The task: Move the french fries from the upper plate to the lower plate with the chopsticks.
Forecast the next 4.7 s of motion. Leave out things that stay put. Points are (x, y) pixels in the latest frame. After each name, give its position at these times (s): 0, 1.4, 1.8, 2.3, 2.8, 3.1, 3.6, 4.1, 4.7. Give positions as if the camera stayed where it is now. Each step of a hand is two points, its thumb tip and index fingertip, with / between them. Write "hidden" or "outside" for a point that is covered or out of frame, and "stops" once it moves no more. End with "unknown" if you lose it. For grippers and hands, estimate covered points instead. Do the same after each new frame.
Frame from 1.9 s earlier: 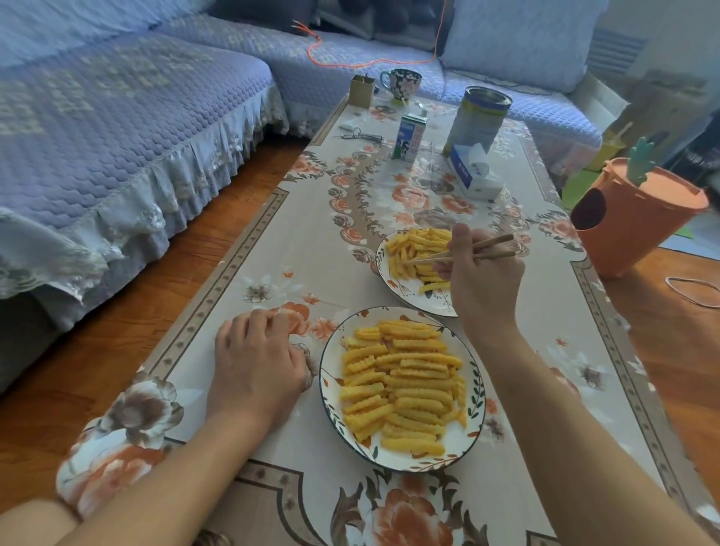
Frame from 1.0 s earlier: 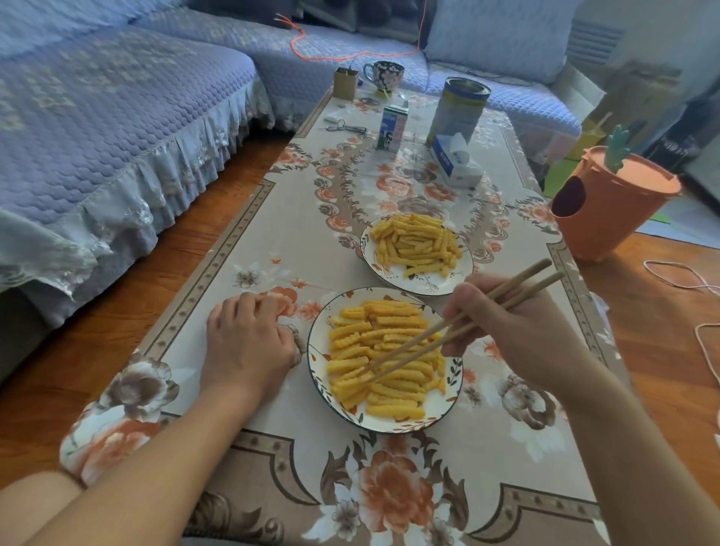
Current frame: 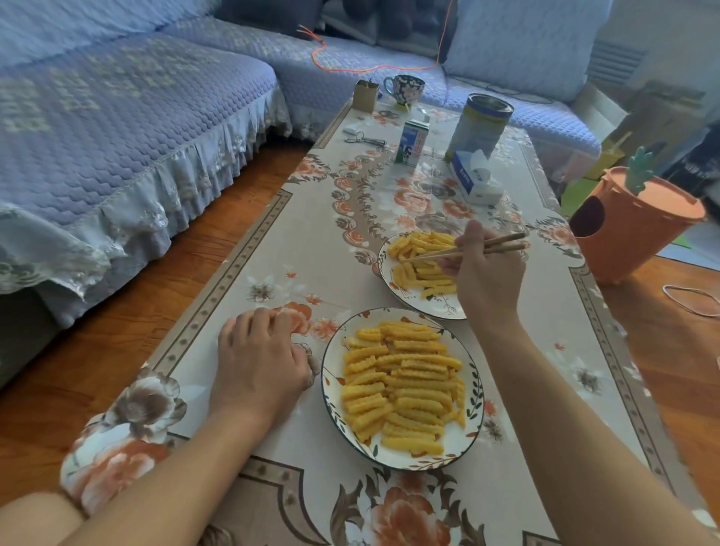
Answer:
pair of wooden chopsticks: (468, 250) (492, 267) (463, 257) (472, 250) (531, 281) (570, 424) (574, 430) (592, 434) (504, 283)
yellow crinkle-cut fry: hidden hidden hidden (407, 274) (405, 290) (415, 444) stops
right hand: (474, 221)/(453, 242) (499, 236)/(478, 259) (467, 224)/(450, 243) (477, 218)/(460, 245) (554, 242)/(522, 274) (564, 373)/(543, 407) (602, 386)/(560, 413) (615, 380)/(584, 412) (498, 247)/(475, 279)

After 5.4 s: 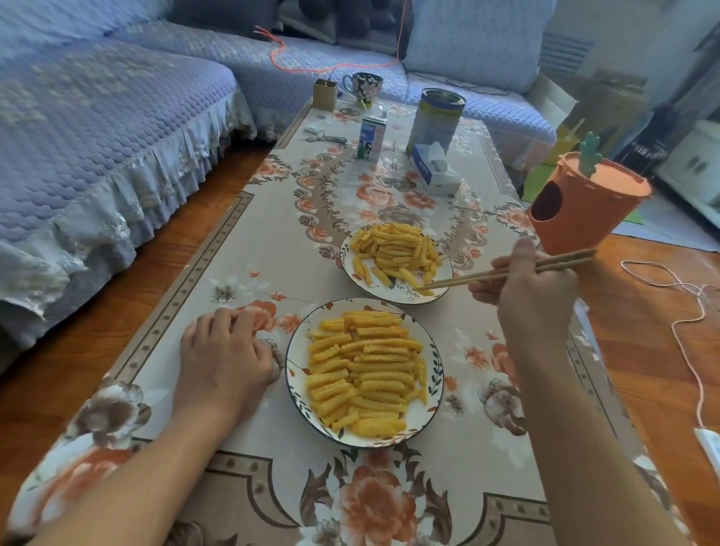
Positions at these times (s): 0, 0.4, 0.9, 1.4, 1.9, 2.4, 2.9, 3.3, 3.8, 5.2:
pair of wooden chopsticks: (506, 271) (500, 336) (517, 267) (497, 246) (495, 346) (525, 270) (467, 233) (464, 229) (463, 241) (516, 268)
yellow crinkle-cut fry: (415, 281) (378, 366) stops
yellow crinkle-cut fry: hidden hidden hidden (419, 257) (380, 403) stops
right hand: (527, 237)/(493, 264) (519, 293)/(490, 325) (534, 238)/(508, 256) (522, 215)/(490, 238) (505, 300)/(482, 339) (536, 237)/(510, 260) (468, 208)/(452, 224) (469, 201)/(452, 222) (458, 219)/(448, 236) (529, 236)/(507, 257)

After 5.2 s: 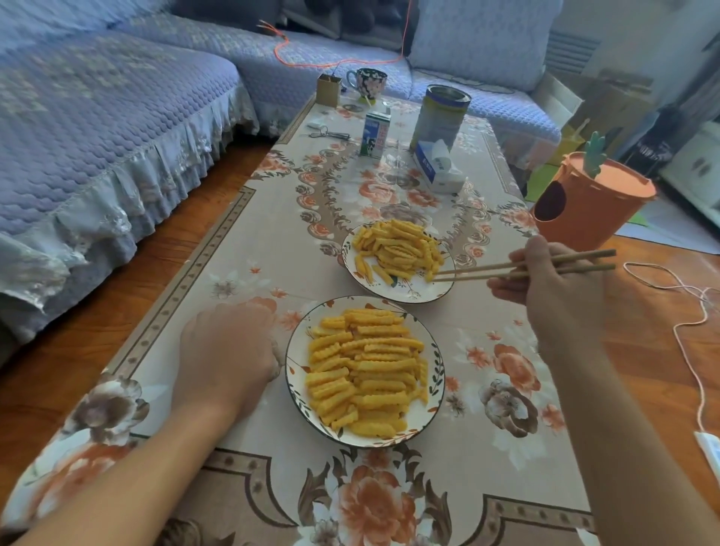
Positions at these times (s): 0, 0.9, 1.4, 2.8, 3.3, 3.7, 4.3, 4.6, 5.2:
pair of wooden chopsticks: (521, 268) (473, 254) (531, 316) (440, 303) (488, 255) (457, 249) (494, 312) (514, 300) (466, 251)
yellow crinkle-cut fry: hidden hidden hidden hidden hidden (411, 265) (385, 369) stops
right hand: (535, 235)/(511, 256) (479, 222)/(461, 245) (558, 268)/(524, 302) (453, 261)/(425, 289) (500, 217)/(473, 242) (457, 220)/(442, 242) (494, 264)/(478, 305) (519, 253)/(499, 287) (466, 224)/(449, 244)

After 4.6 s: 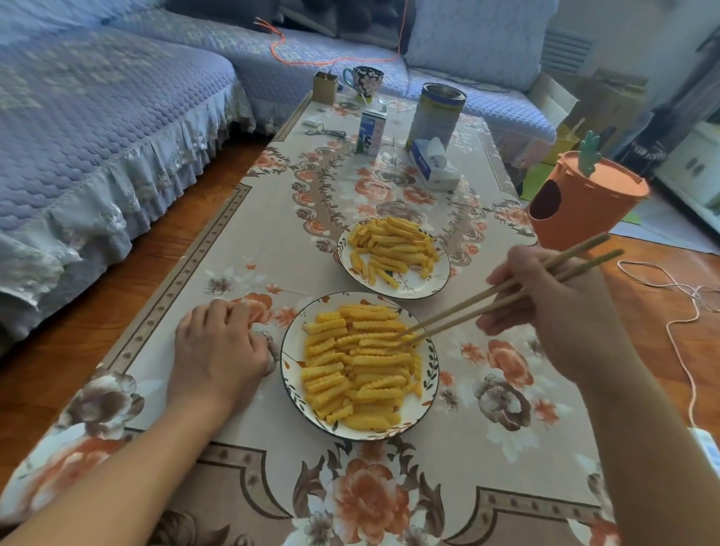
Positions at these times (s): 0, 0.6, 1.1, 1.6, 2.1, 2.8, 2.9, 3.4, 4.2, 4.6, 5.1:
pair of wooden chopsticks: (506, 294) (460, 247) (496, 306) (501, 260) (464, 245) (472, 252) (485, 246) (491, 337) (528, 323) (451, 240) (498, 247)
long thick crinkle-cut fry: hidden hidden hidden hidden hidden (406, 270) (406, 266) (364, 390) (370, 403) stops
deeply ridged crinkle-cut fry: hidden hidden hidden hidden hidden hidden hidden hidden hidden (391, 242) (380, 281)
right hand: (510, 248)/(492, 282) (460, 220)/(443, 240) (507, 252)/(485, 296) (511, 225)/(487, 248) (465, 222)/(452, 241) (479, 220)/(462, 244) (499, 212)/(475, 238) (518, 281)/(492, 322) (545, 286)/(523, 311) (448, 221)/(440, 232) (516, 205)/(490, 237)

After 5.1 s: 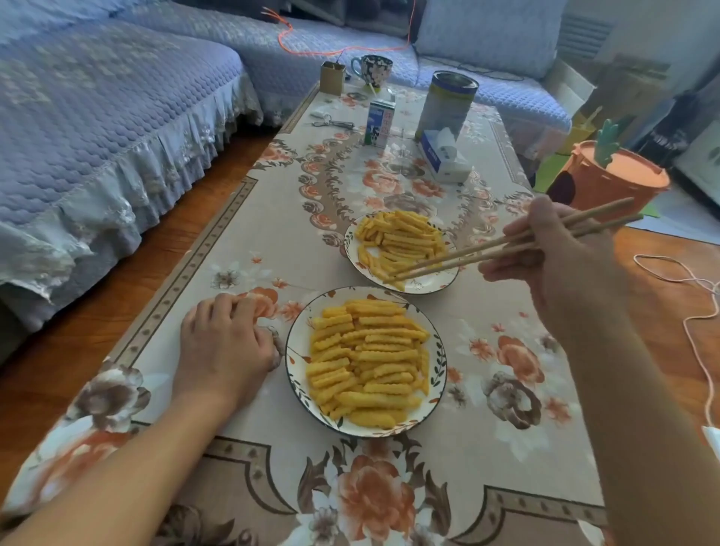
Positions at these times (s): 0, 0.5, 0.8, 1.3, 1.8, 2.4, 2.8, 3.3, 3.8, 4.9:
pair of wooden chopsticks: (512, 242) (483, 355) (501, 328) (484, 230) (484, 228) (476, 248) (507, 274) (490, 354) (482, 363) (486, 219)
deeply ridged crinkle-cut fry: (388, 277) (378, 408) (373, 412) stops
short crinkle-cut fry: hidden hidden hidden hidden hidden (421, 261) (377, 342) (374, 425) (369, 425) (362, 436)
left hand: (256, 330)/(252, 311) (257, 331)/(253, 314) (255, 333)/(250, 318) (255, 330)/(253, 312) (255, 331)/(254, 311) (255, 332)/(253, 313) (255, 331)/(253, 312) (256, 332)/(253, 315) (256, 331)/(251, 316) (257, 294)/(252, 281)
right hand: (532, 197)/(504, 232) (472, 315)/(470, 342) (514, 280)/(497, 310) (483, 207)/(467, 222) (501, 198)/(478, 220) (482, 216)/(462, 239) (521, 216)/(490, 267) (485, 305)/(472, 341) (489, 314)/(470, 354) (490, 187)/(473, 211)

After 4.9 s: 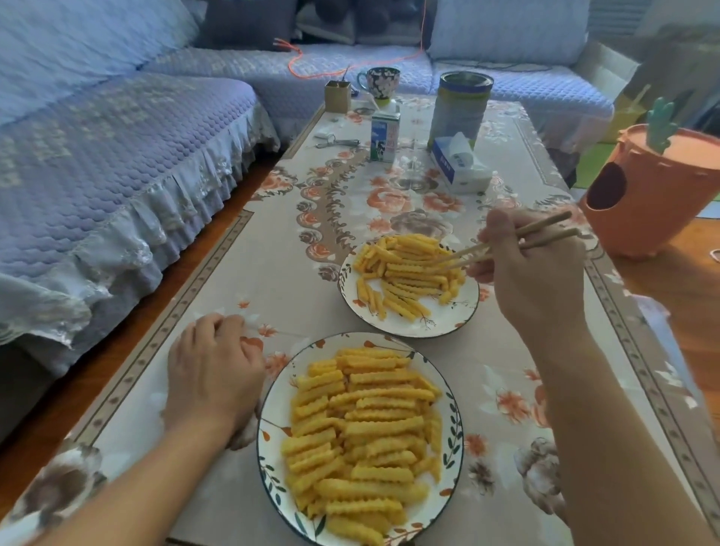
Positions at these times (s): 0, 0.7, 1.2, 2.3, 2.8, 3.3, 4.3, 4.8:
pair of wooden chopsticks: (501, 245) (518, 242) (518, 250) (528, 247) (509, 250) (477, 295) (511, 249) (492, 255)
long crinkle-cut fry: hidden (418, 273) (421, 287) (376, 378) stops
long crinkle-cut fry: hidden hidden hidden (415, 300) (417, 291) (374, 392) (376, 372) (376, 372)
right hand: (500, 204)/(483, 236) (518, 203)/(497, 231) (525, 209)/(503, 243) (521, 199)/(505, 241) (507, 208)/(489, 247) (453, 254)/(454, 293) (503, 205)/(486, 241) (482, 214)/(469, 248)

